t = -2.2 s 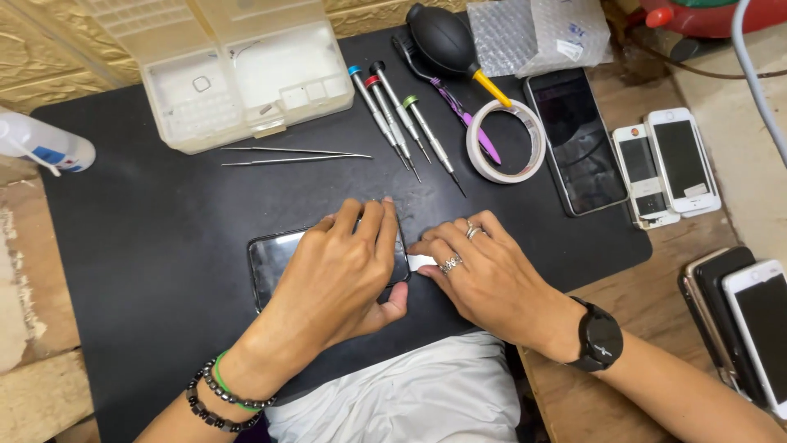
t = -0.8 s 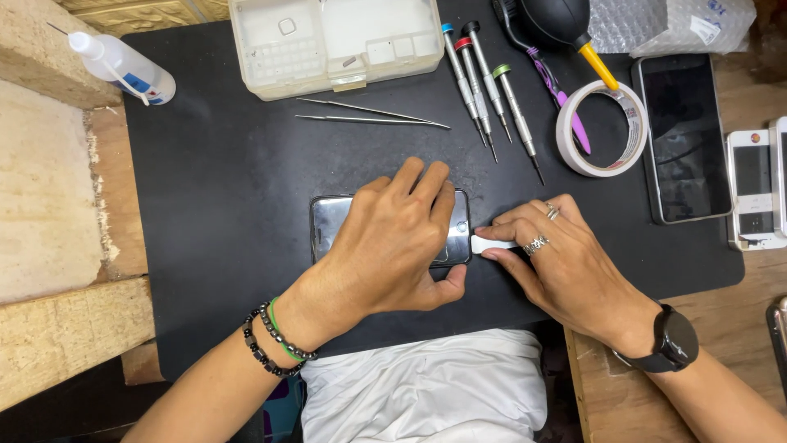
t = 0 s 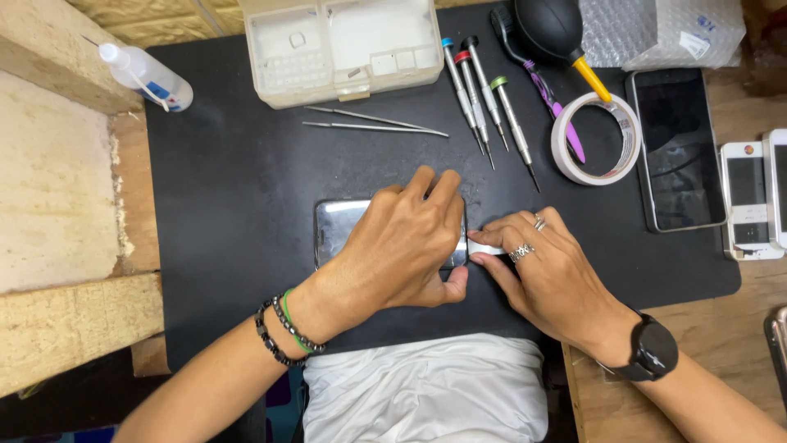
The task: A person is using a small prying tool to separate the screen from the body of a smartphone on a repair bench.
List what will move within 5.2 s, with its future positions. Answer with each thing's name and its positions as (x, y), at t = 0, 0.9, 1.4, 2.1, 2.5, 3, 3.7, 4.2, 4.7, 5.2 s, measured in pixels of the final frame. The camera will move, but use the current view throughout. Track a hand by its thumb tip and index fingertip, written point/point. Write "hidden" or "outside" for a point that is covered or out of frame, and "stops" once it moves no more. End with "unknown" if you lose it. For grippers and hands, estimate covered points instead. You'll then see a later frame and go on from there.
black smartphone: (391, 235) (416, 227) (446, 205) (408, 209) (403, 212) (401, 214) (421, 214) (388, 214) (375, 214) (383, 206)
flat metal pry tool: (487, 247) (484, 229) hidden hidden hidden hidden hidden hidden (449, 176) hidden
left hand: (461, 269)/(432, 228) (456, 242)/(431, 219) (447, 169)/(509, 177) (386, 183)/(473, 201) (386, 182)/(460, 221) (379, 188)/(443, 231) (406, 192)/(470, 205) (379, 157)/(440, 228) (365, 170)/(459, 196) (352, 140)/(454, 203)
right hand: (473, 255)/(476, 238) (475, 234)/(472, 224) (522, 178)/(513, 181) (472, 182)/(469, 186) (474, 197)/(448, 193) (448, 210)/(428, 196) (464, 186)/(445, 183) (432, 174)/(410, 156) (452, 165)/(452, 165) (439, 160)/(440, 157)

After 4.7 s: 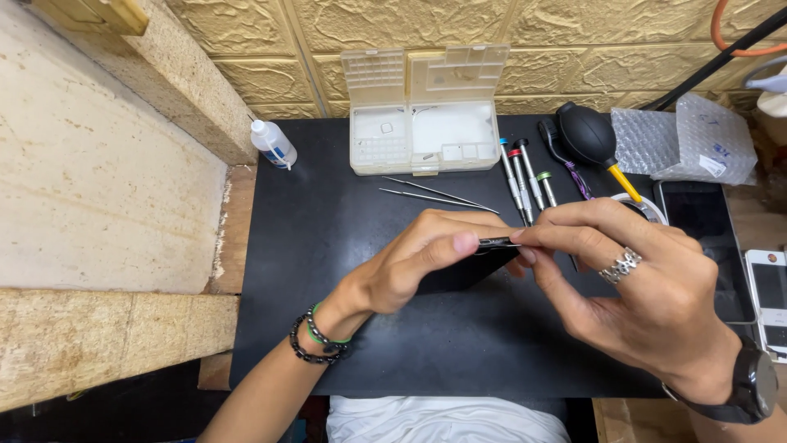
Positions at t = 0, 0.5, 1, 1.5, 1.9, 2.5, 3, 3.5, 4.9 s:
flat metal pry tool: (521, 246) hidden hidden hidden hidden hidden hidden hidden (556, 231)
left hand: (475, 235)/(527, 262) (464, 214)/(519, 267) (465, 213)/(514, 268) (484, 221)/(530, 258) (483, 225)/(532, 262) (475, 224)/(522, 267) (476, 226)/(521, 269) (476, 227)/(503, 278) (466, 216)/(525, 255)
right hand: (524, 238)/(525, 238) (516, 234)/(518, 232) (516, 230)/(510, 240) (534, 229)/(528, 235) (536, 230)/(527, 239) (528, 241)/(528, 242) (525, 238)/(521, 240) (551, 275)/(513, 254) (529, 239)/(526, 219)

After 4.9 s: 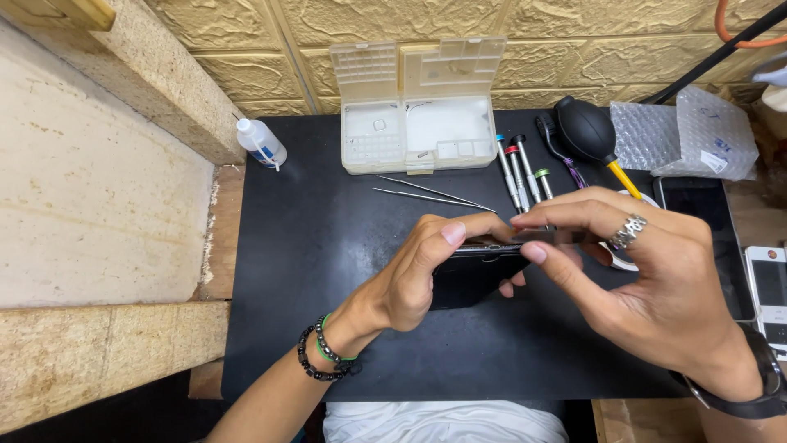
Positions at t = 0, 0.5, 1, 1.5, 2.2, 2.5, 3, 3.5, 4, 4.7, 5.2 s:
black smartphone: (473, 273) (477, 268) (490, 247) (513, 241) (511, 262) (510, 252) (500, 255) (486, 256) (484, 254) (476, 252) (478, 251)
flat metal pry tool: (556, 236) (557, 244) (585, 230) (593, 222) (580, 230) (578, 227) (607, 258) (598, 285) (603, 285) (585, 270) (569, 250)
left hand: (462, 222)/(524, 260) (464, 198)/(512, 254) (516, 277)/(503, 212) (527, 288)/(510, 186) (489, 294)/(549, 201) (493, 296)/(531, 191) (513, 277)/(497, 194) (509, 277)/(463, 207) (507, 272)/(462, 207) stops
right hand: (528, 244)/(524, 223) (529, 259)/(521, 237) (549, 242)/(549, 218) (557, 229)/(557, 206) (530, 239)/(524, 225) (545, 224)/(537, 233) (599, 245)/(595, 249) (580, 262)/(582, 261) (585, 256)/(583, 259) (565, 249)/(564, 251) (554, 245)/(555, 245)

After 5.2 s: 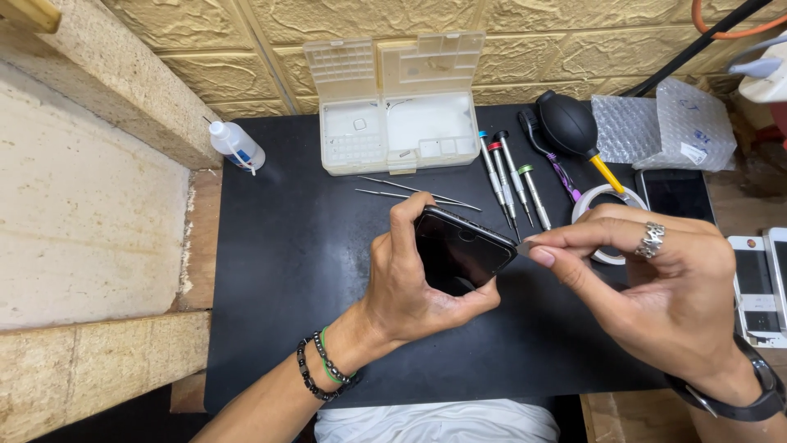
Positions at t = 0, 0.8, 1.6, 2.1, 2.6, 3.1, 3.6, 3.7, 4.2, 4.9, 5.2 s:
black smartphone: (457, 252) (460, 261) (452, 256) (481, 260) (495, 265) (462, 273) (469, 265) (478, 263) (484, 258) (486, 265) (491, 271)
flat metal pry tool: (547, 250) (554, 215) (561, 224) (576, 220) (584, 232) (576, 259) (601, 258) (605, 268) (572, 259) stops
left hand: (484, 268)/(434, 204) (503, 270)/(471, 158) (488, 257)/(466, 177) (495, 291)/(496, 175) (492, 312)/(530, 210) (488, 318)/(495, 300) (486, 312)/(511, 225) (502, 298)/(508, 217) (528, 260)/(497, 217) (534, 268)/(503, 226) (534, 271)/(505, 237)
right hand: (532, 245)/(533, 244) (554, 207)/(549, 214) (501, 266)/(503, 229) (511, 245)/(509, 191) (527, 242)/(520, 219) (530, 267)/(533, 251) (598, 262)/(591, 263) (597, 268)/(586, 275) (584, 265)/(572, 254) (568, 269)/(564, 246) (583, 292)/(559, 231)

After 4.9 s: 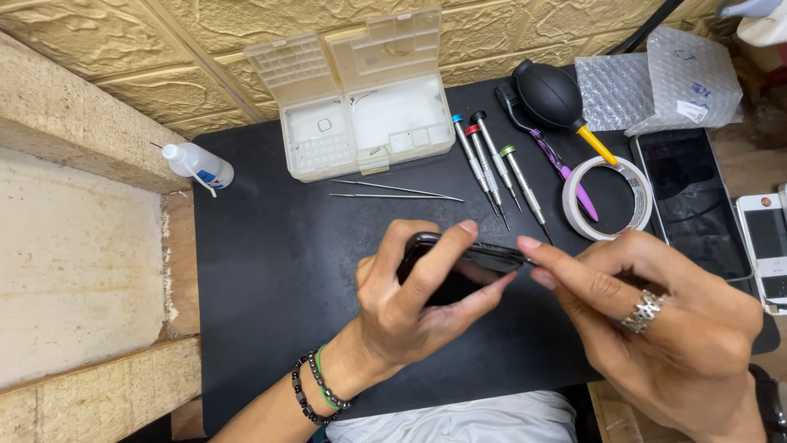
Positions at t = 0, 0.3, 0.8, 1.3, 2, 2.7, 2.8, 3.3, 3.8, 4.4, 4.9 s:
flat metal pry tool: (536, 263) (537, 267) (538, 267) (530, 267) (526, 259) (543, 263) (544, 262) (570, 257) (563, 253) (523, 261) (517, 264)
left hand: (510, 267)/(464, 229) (510, 269)/(468, 241) (510, 268)/(462, 237) (495, 261)/(457, 235) (498, 261)/(448, 233) (500, 259)/(489, 251) (501, 259)/(488, 253) (498, 255)/(497, 259) (496, 251)/(503, 245) (501, 253)/(498, 254) (510, 254)/(497, 255)
right hand: (541, 270)/(530, 247) (558, 295)/(521, 232) (565, 279)/(536, 237) (541, 278)/(521, 242) (530, 253)/(529, 242) (523, 261)/(513, 240) (520, 263)/(514, 238) (526, 259)/(513, 246) (523, 255)/(523, 246) (477, 318)/(474, 247) (471, 302)/(464, 253)

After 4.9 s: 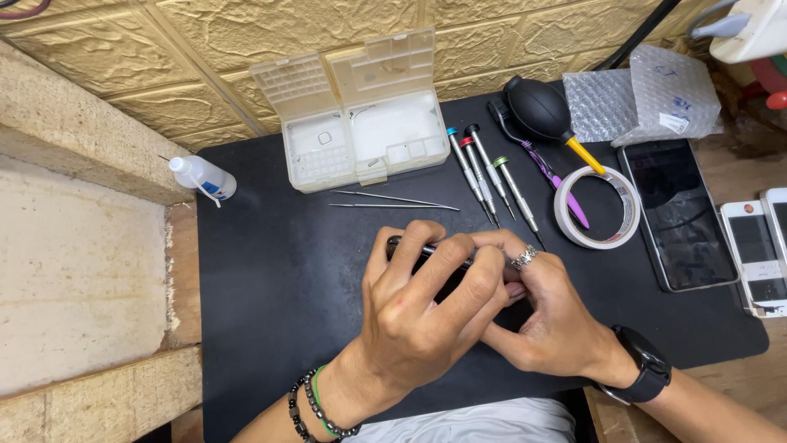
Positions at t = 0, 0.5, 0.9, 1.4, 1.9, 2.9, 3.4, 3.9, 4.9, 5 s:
black smartphone: (450, 281) (446, 282) (444, 283) (444, 282) (436, 274) (428, 269) (429, 266) (425, 260) (484, 282) (476, 284)
flat metal pry tool: (510, 269) hidden hidden hidden hidden (529, 284) (528, 283) (525, 283) (531, 297) (532, 295)
left hand: (501, 258)/(489, 259) (502, 259)/(488, 265) (500, 257)/(486, 264) (517, 263)/(484, 261) (493, 266)/(482, 252) (466, 243)/(481, 250) (471, 242)/(479, 245) (466, 239)/(473, 241) (479, 246)/(479, 238) (472, 245)/(478, 239)
right hand: (467, 307)/(459, 260) (480, 296)/(493, 309) (478, 295)/(506, 311) (478, 295)/(480, 307) (498, 289)/(493, 302) (493, 273)/(486, 264) (493, 268)/(484, 257) (490, 266)/(480, 253) (487, 258)/(489, 255) (485, 257)/(490, 257)

